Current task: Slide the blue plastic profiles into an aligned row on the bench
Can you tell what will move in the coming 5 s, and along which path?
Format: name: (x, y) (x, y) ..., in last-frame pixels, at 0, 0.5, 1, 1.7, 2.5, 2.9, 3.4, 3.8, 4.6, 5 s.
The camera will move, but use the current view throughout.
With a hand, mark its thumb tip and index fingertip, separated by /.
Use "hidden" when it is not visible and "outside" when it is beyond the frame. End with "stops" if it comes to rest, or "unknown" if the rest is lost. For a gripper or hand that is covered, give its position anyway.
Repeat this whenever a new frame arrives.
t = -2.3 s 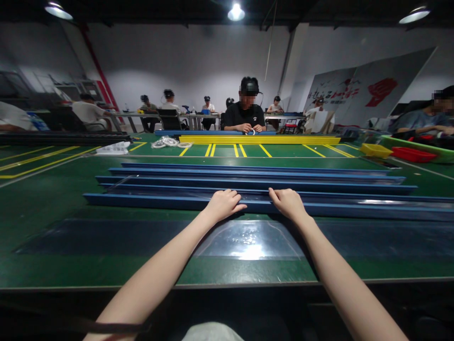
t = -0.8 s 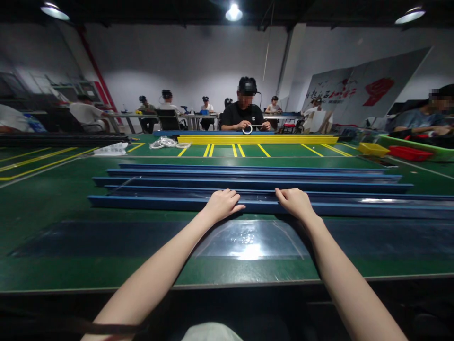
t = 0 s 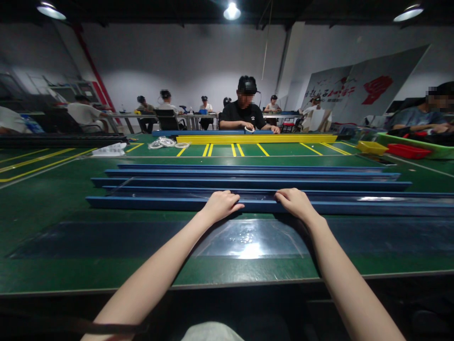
right hand: (276, 194)/(276, 202) (273, 195)/(269, 200) (271, 195)/(270, 202) (264, 191)/(268, 201) (266, 190)/(269, 199) (265, 191)/(271, 200) (264, 191)/(266, 198) (263, 191)/(265, 199) (270, 191)/(273, 201) (263, 191)/(266, 199)

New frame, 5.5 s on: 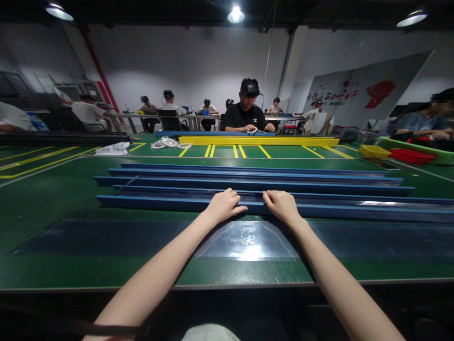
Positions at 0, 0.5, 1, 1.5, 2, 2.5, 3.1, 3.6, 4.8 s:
right hand: (264, 193)/(266, 202) (264, 193)/(267, 202) (268, 191)/(271, 201) (278, 191)/(282, 202) (275, 192)/(277, 201) (267, 192)/(270, 202) (266, 192)/(270, 203) (266, 193)/(270, 203) (262, 194)/(265, 203)

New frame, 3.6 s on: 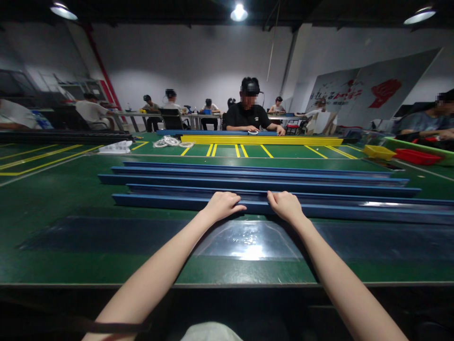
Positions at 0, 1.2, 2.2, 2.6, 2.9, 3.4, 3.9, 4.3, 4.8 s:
long blue plastic channel profile: (279, 206) (280, 205) (286, 207) (286, 206) (286, 207) (285, 206) (287, 206) stops
right hand: (268, 193)/(272, 202) (264, 193)/(267, 202) (277, 193)/(280, 204) (274, 194)/(277, 203) (270, 193)/(273, 202) (266, 195)/(270, 205) (271, 194)/(275, 205) (277, 195)/(282, 205) (272, 192)/(275, 202)

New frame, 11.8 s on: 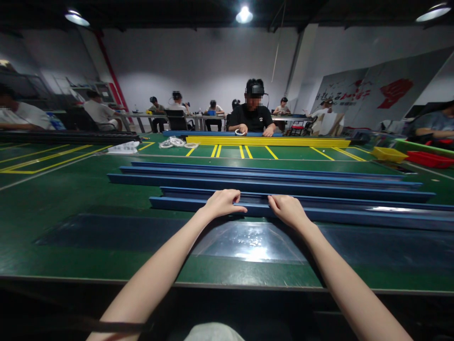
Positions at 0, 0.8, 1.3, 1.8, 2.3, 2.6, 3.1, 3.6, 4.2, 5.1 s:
long blue plastic channel profile: (302, 209) (302, 210) (302, 210) (302, 209) (302, 210) (302, 210) (303, 210) (305, 210) (311, 208) (315, 209)
left hand: (247, 211)/(236, 205) (247, 211)/(243, 204) (247, 210)/(244, 202) (248, 210)/(245, 200) (248, 210)/(246, 201) (248, 210)/(246, 201) (247, 210)/(246, 201) (247, 211)/(241, 204) (246, 209)/(237, 205) (244, 209)/(236, 203)
right hand: (268, 198)/(272, 207) (268, 198)/(272, 207) (269, 198)/(272, 207) (269, 198)/(272, 207) (269, 198)/(272, 207) (268, 198)/(271, 207) (259, 209)/(264, 210) (260, 209)/(267, 213) (270, 208)/(275, 210) (265, 205)/(271, 209)

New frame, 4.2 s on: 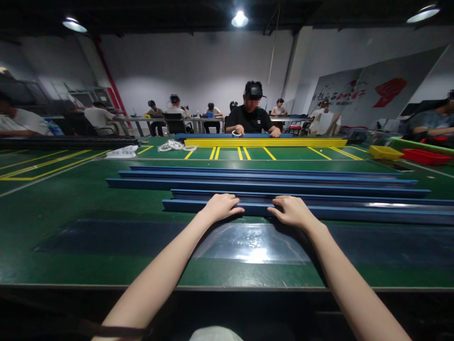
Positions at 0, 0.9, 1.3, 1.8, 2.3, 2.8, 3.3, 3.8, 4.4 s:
long blue plastic channel profile: (309, 208) (313, 209) (314, 208) (314, 208) (311, 208) (303, 206) (296, 206) stops
left hand: (244, 210)/(236, 207) (243, 210)/(235, 205) (242, 210)/(234, 205) (239, 209)/(234, 204) (238, 210)/(234, 204) (226, 210)/(222, 204) (220, 208)/(214, 203) (213, 210)/(211, 203) (206, 210)/(207, 199)
right hand: (269, 208)/(274, 211) (263, 206)/(269, 209) (269, 206)/(274, 209) (268, 207)/(273, 209) (263, 207)/(268, 209) (245, 208)/(248, 207) (235, 204)/(242, 209) stops

